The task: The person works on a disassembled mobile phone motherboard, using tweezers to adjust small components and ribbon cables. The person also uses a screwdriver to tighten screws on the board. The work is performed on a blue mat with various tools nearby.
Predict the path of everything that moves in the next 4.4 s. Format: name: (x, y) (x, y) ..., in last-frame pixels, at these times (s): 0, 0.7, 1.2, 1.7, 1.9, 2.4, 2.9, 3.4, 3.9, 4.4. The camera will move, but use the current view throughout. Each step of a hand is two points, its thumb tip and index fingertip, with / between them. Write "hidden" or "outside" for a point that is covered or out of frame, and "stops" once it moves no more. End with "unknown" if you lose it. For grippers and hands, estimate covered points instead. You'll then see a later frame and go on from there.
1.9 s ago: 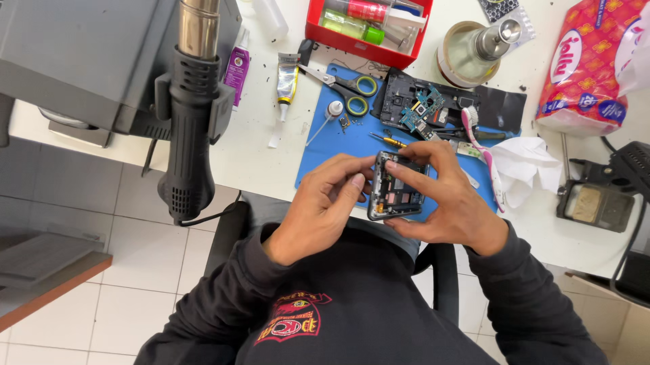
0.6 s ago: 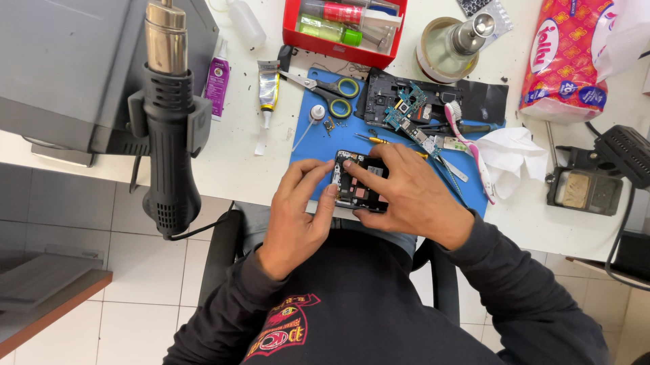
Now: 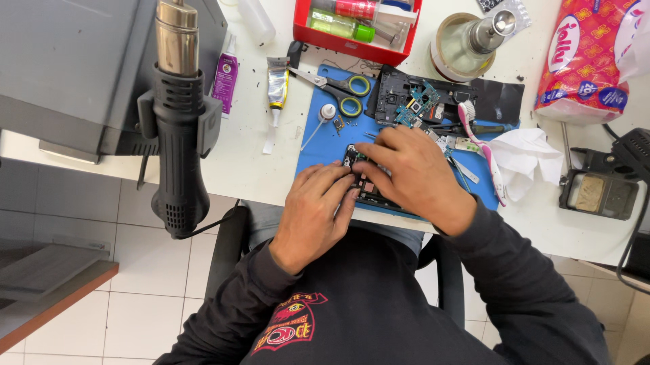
open black phone chassis: (378, 180) (383, 184) (389, 183) (394, 185) (395, 185) (388, 185) (386, 188) (410, 193) (438, 197) (435, 196)
tiny flex-cable phone component: (338, 125) (341, 128) (363, 151) (366, 164) (362, 167) (379, 173) (383, 184) (434, 191) (481, 181) (477, 181)
left hand: (360, 189)/(357, 176) (352, 187)/(352, 177) (337, 172)/(345, 153) (354, 174)/(353, 170) (348, 174)/(350, 173) (355, 203)/(354, 155) (354, 209)/(360, 147) (393, 226)/(393, 145) (441, 233)/(445, 149) (437, 234)/(440, 151)
right hand: (355, 171)/(356, 152) (350, 126)/(352, 123) (368, 145)/(364, 143) (369, 168)/(362, 166) (365, 168)/(359, 164) (383, 172)/(377, 167) (385, 182)/(381, 176) (428, 187)/(424, 175) (481, 183)/(478, 173) (476, 179)/(475, 171)

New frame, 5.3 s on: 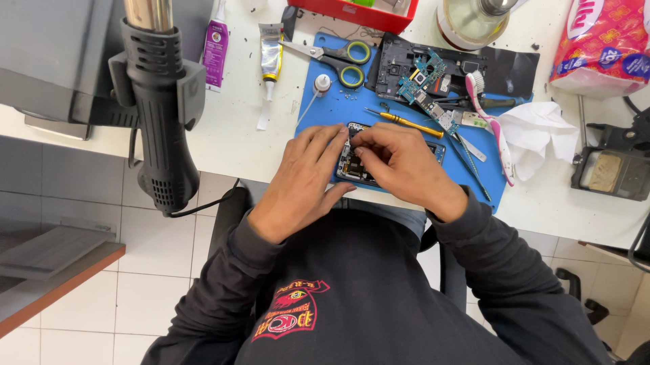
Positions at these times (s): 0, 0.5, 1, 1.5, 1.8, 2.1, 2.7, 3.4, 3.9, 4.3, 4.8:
open black phone chassis: (390, 159) (389, 156) (389, 156) (389, 156) (389, 156) (389, 156) (387, 156) (409, 152) (407, 147) (406, 145) (401, 141)
left hand: (353, 187)/(351, 129) (345, 184)/(337, 149) (343, 182)/(344, 157) (348, 182)/(344, 155) (350, 181)/(343, 154) (332, 169)/(327, 152) (331, 171)/(334, 154) (379, 169)/(387, 158) (371, 171)/(384, 155) (369, 166)/(378, 148) (376, 168)/(372, 145)
right hand: (360, 148)/(353, 147) (352, 149)/(345, 147) (350, 151)/(342, 146) (362, 144)/(351, 139) (360, 150)/(350, 149) (356, 151)/(349, 147) (343, 176)/(346, 148) (390, 192)/(395, 151) (385, 184)/(390, 149) (383, 179)/(381, 150) (374, 176)/(375, 149)

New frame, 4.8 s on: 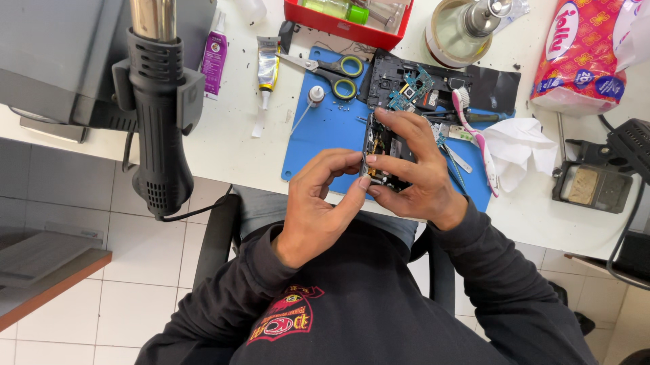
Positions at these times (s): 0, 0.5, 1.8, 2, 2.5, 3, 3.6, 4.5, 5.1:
open black phone chassis: (389, 154) (383, 154) (371, 154) (372, 155) (372, 153) (374, 152) (382, 148) (374, 158) (375, 159)
left hand: (366, 179)/(362, 157) (360, 177)/(357, 155) (335, 155)/(339, 150) (337, 153)/(340, 149) (336, 153)/(340, 145) (333, 157)/(345, 142) (350, 165)/(357, 153) (329, 167)/(331, 160) (329, 173)/(333, 161)
right hand: (364, 187)/(364, 160) (360, 185)/(361, 160) (339, 180)/(342, 149) (341, 178)/(344, 150) (342, 176)/(345, 152) (349, 177)/(350, 155) (357, 176)/(358, 151) (334, 181)/(341, 149) (332, 181)/(338, 158)

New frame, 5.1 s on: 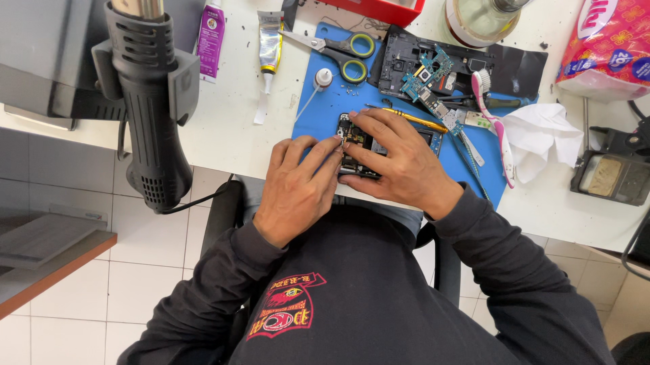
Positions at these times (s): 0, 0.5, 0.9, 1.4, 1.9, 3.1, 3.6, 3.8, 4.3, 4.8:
left hand: (337, 163)/(341, 151) (336, 169)/(342, 154) (336, 167)/(343, 149) (335, 166)/(342, 151) (328, 167)/(341, 153) (333, 168)/(342, 151) (329, 165)/(338, 150) (323, 166)/(339, 151) (325, 166)/(340, 153) (341, 162)/(345, 148)
right hand: (339, 172)/(347, 147) (338, 171)/(347, 143) (340, 170)/(345, 141) (337, 170)/(346, 140) (341, 173)/(345, 146) (340, 172)/(350, 141) (340, 170)/(350, 141) (340, 182)/(350, 143) (343, 188)/(350, 142) (348, 184)/(361, 148)

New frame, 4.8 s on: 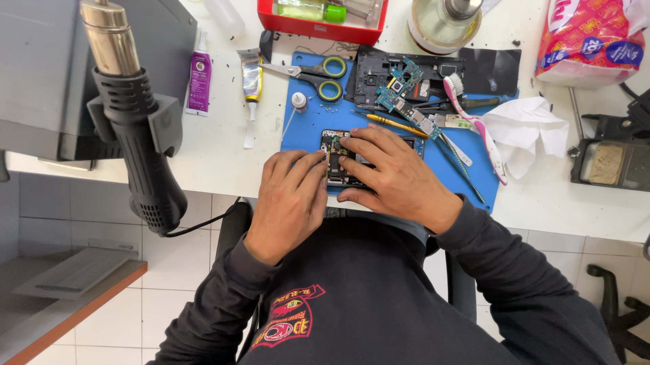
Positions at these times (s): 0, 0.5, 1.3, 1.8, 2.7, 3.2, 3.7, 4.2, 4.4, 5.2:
blue-green phone motherboard: (402, 93) (402, 93) (404, 95) (400, 95) (363, 149) (347, 158) (343, 162) (343, 163) (342, 162) (348, 164)
left hand: (325, 176)/(328, 163) (321, 173)/(326, 158) (316, 172)/(324, 158) (323, 174)/(326, 158) (324, 180)/(330, 168) (323, 182)/(327, 171) (323, 181)/(325, 172) (321, 181)/(324, 172) (322, 182)/(326, 171) (363, 178)/(365, 167)
right hand: (334, 196)/(342, 162) (406, 134)/(417, 117) (418, 126)/(425, 106) (420, 120)/(418, 107) (395, 159)/(391, 159) (375, 169)/(371, 167) (368, 176)/(367, 175) (370, 176)/(366, 174) (372, 176)/(367, 174) (399, 181)/(388, 143)

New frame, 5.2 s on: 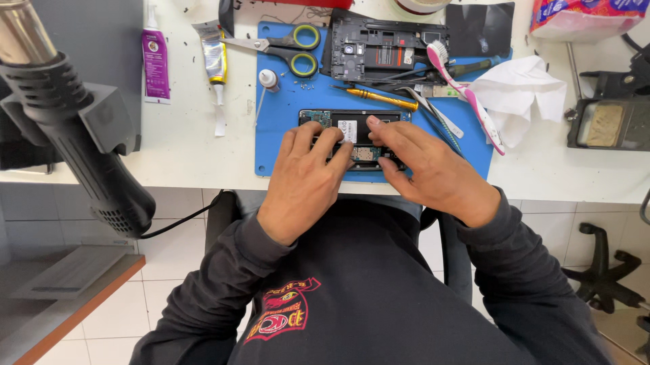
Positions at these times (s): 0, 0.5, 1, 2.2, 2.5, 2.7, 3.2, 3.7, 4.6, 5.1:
dark blue straight tweezers: (443, 131) (452, 126) (450, 126) (423, 140) (425, 138) (421, 140) (418, 141) (419, 141) (422, 151) (421, 169)
right hand: (386, 159)/(369, 119) (438, 129)/(436, 116) (437, 126)/(441, 119) (407, 146)/(404, 141) (408, 143)/(404, 138) (404, 146)/(400, 144) (402, 145)/(394, 143) (399, 146)/(395, 147) (396, 158)/(395, 144) (378, 176)/(376, 157)

